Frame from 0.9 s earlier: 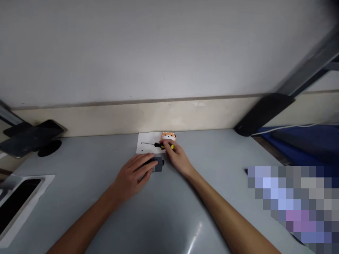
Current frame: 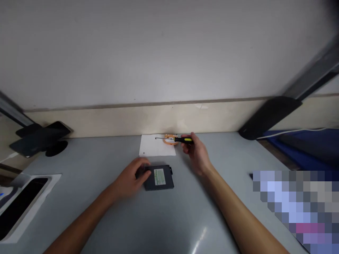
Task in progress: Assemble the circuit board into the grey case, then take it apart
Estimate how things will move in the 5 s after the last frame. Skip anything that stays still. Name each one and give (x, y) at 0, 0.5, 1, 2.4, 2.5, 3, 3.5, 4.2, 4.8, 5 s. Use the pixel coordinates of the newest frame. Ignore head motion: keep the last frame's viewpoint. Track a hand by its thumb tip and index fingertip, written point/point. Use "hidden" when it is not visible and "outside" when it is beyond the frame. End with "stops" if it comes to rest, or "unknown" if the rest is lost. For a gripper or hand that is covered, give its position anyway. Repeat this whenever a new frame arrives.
black and yellow screwdriver: (180, 140) (182, 140) (169, 153) (168, 154) (168, 154) (168, 154) (168, 154) (168, 154) (169, 151) (164, 149)
grey case base with circuit board: (159, 177) (159, 174) (155, 170) stops
grey case cover with red lettering: (159, 180) (159, 178) (155, 172) stops
small black screw: (156, 138) (157, 140) (143, 163) (142, 164) (142, 163) (143, 163) (143, 163) (143, 163) hidden hidden
left hand: (148, 173)/(151, 167) (150, 181)/(152, 165) (136, 158)/(145, 160) (138, 167)/(144, 164) (138, 167)/(144, 164) (136, 167)/(142, 164) (137, 166)/(143, 163) (137, 167)/(144, 164) (139, 166)/(145, 166) (138, 165)/(145, 167)
right hand: (191, 132)/(182, 137) (195, 131)/(185, 137) (177, 141)/(171, 148) (176, 142)/(170, 149) (176, 142)/(170, 149) (176, 142)/(170, 149) (176, 142)/(170, 149) (176, 142)/(170, 149) (177, 140)/(171, 147) (172, 142)/(165, 146)

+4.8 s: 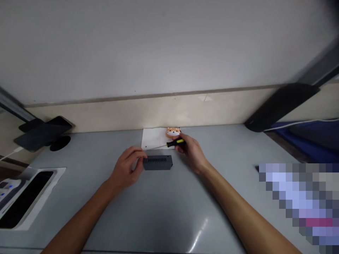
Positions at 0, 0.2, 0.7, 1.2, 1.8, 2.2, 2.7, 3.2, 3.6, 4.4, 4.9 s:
black and yellow screwdriver: (171, 144) (166, 142) (176, 139) (182, 144) (181, 145) (185, 142) (180, 143) (194, 141) (199, 148) (201, 156) (186, 171)
grey case base with circuit board: (158, 162) (158, 162) (157, 162) (149, 162) (150, 162) (150, 162) (150, 162) (149, 161) (159, 167) stops
grey case cover with red lettering: (158, 164) (158, 164) (157, 164) (150, 164) (152, 164) (151, 164) (151, 164) (149, 163) (159, 168) (162, 166) (161, 165)
small black screw: (146, 147) (146, 147) (151, 142) (160, 155) (160, 155) hidden hidden hidden hidden hidden hidden
left hand: (141, 159)/(147, 159) (140, 158)/(147, 160) (147, 166)/(152, 157) (147, 163)/(152, 152) (153, 165)/(160, 158) (153, 164)/(161, 158) (149, 166)/(159, 157) (140, 163)/(146, 151) (151, 165)/(152, 157) (153, 161)/(157, 158) (151, 159)/(153, 152)
right hand: (180, 133)/(173, 140) (174, 135)/(168, 140) (187, 129)/(179, 135) (189, 129)/(185, 138) (188, 131)/(185, 138) (192, 130)/(191, 135) (187, 131)/(181, 139) (201, 127)/(194, 137) (202, 133)/(197, 146) (199, 137)/(198, 154) (180, 157)/(188, 174)

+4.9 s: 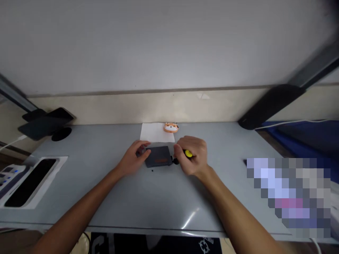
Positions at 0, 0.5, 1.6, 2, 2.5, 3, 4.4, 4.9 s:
black and yellow screwdriver: (179, 159) (178, 160) (177, 159) (176, 158) (177, 159) (176, 158) (179, 157) (177, 150)
left hand: (149, 151)/(151, 145) (151, 161)/(154, 148) (150, 169)/(154, 172) (152, 169)/(155, 171) (151, 169)/(155, 173) (153, 169)/(156, 171) (154, 158)/(158, 155) (158, 161)/(158, 156)
right hand: (175, 146)/(181, 162) (170, 152)/(179, 164) (174, 147)/(179, 161) (174, 147)/(180, 161) (174, 147)/(180, 161) (174, 147)/(179, 161) (180, 142)/(181, 158) (183, 135)/(177, 149)

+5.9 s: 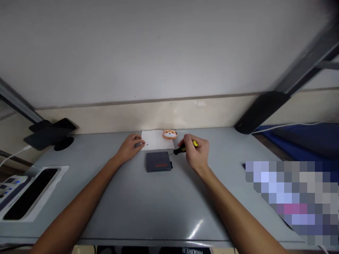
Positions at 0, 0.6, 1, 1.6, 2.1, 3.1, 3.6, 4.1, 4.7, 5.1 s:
black and yellow screwdriver: (181, 150) (184, 146) (173, 152) (171, 154) (167, 162) (188, 144) (173, 151) (179, 148) (181, 147) (187, 152)
grey case base with circuit board: (158, 164) (157, 163) (145, 166) (145, 167) (145, 168) (157, 169) (161, 172) stops
grey case cover with red lettering: (158, 161) (158, 161) (146, 165) (146, 166) (146, 166) (158, 167) (161, 170) stops
left hand: (144, 144)/(146, 143) (156, 164)/(157, 157) (147, 153)/(153, 155) (146, 154)/(153, 158) (145, 155)/(153, 158) (154, 157)/(151, 153) (157, 157)/(159, 155) (147, 146)/(148, 146) (149, 140)/(149, 140) (152, 166)/(157, 155)
right hand: (186, 135)/(179, 147) (189, 134)/(185, 145) (177, 140)/(174, 151) (175, 141)/(172, 153) (168, 148)/(166, 162) (195, 132)/(188, 141) (182, 141)/(175, 151) (187, 136)/(179, 146) (188, 136)/(180, 144) (189, 138)/(188, 151)

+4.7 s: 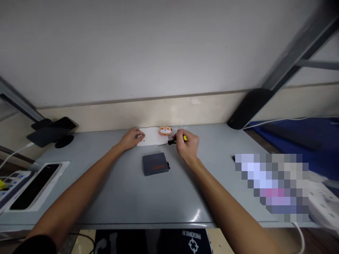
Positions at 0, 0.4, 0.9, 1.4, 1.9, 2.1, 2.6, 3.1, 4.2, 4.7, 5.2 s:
black and yellow screwdriver: (173, 141) (178, 145) (169, 154) (157, 156) (163, 149) (157, 154) (177, 145) (174, 148) (165, 144) (182, 132) (176, 127)
grey case base with circuit board: (155, 166) (155, 166) (154, 165) (153, 162) (149, 159) (147, 159) (150, 158) stops
grey case cover with red lettering: (155, 163) (155, 163) (155, 162) (155, 158) (155, 151) (155, 152) (172, 151) (173, 151) (176, 149) stops
left hand: (145, 136)/(145, 137) (147, 159)/(151, 149) (150, 174)/(158, 157) (154, 173)/(154, 150) (149, 168)/(153, 150) (148, 168)/(152, 148) (142, 165)/(149, 149) (145, 159)/(149, 147) (147, 156)/(149, 156) (156, 133)/(156, 135) (147, 142)/(150, 142)
right hand: (179, 130)/(173, 139) (179, 132)/(179, 144) (166, 141)/(170, 154) (163, 146)/(159, 158) (169, 137)/(165, 149) (160, 144)/(159, 155) (181, 131)/(178, 143) (175, 134)/(177, 145) (171, 129)/(167, 140) (192, 122)/(185, 128) (189, 119)/(181, 123)

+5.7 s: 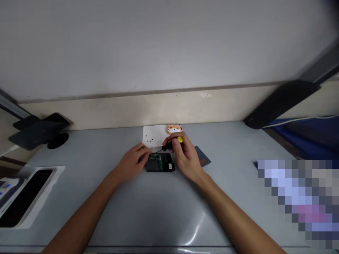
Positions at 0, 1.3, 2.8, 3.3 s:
black and yellow screwdriver: (168, 146) (155, 140) (161, 140) (158, 142)
right hand: (173, 140)/(168, 142) (159, 127)/(155, 129) (168, 122)/(165, 129) (163, 125)/(163, 133)

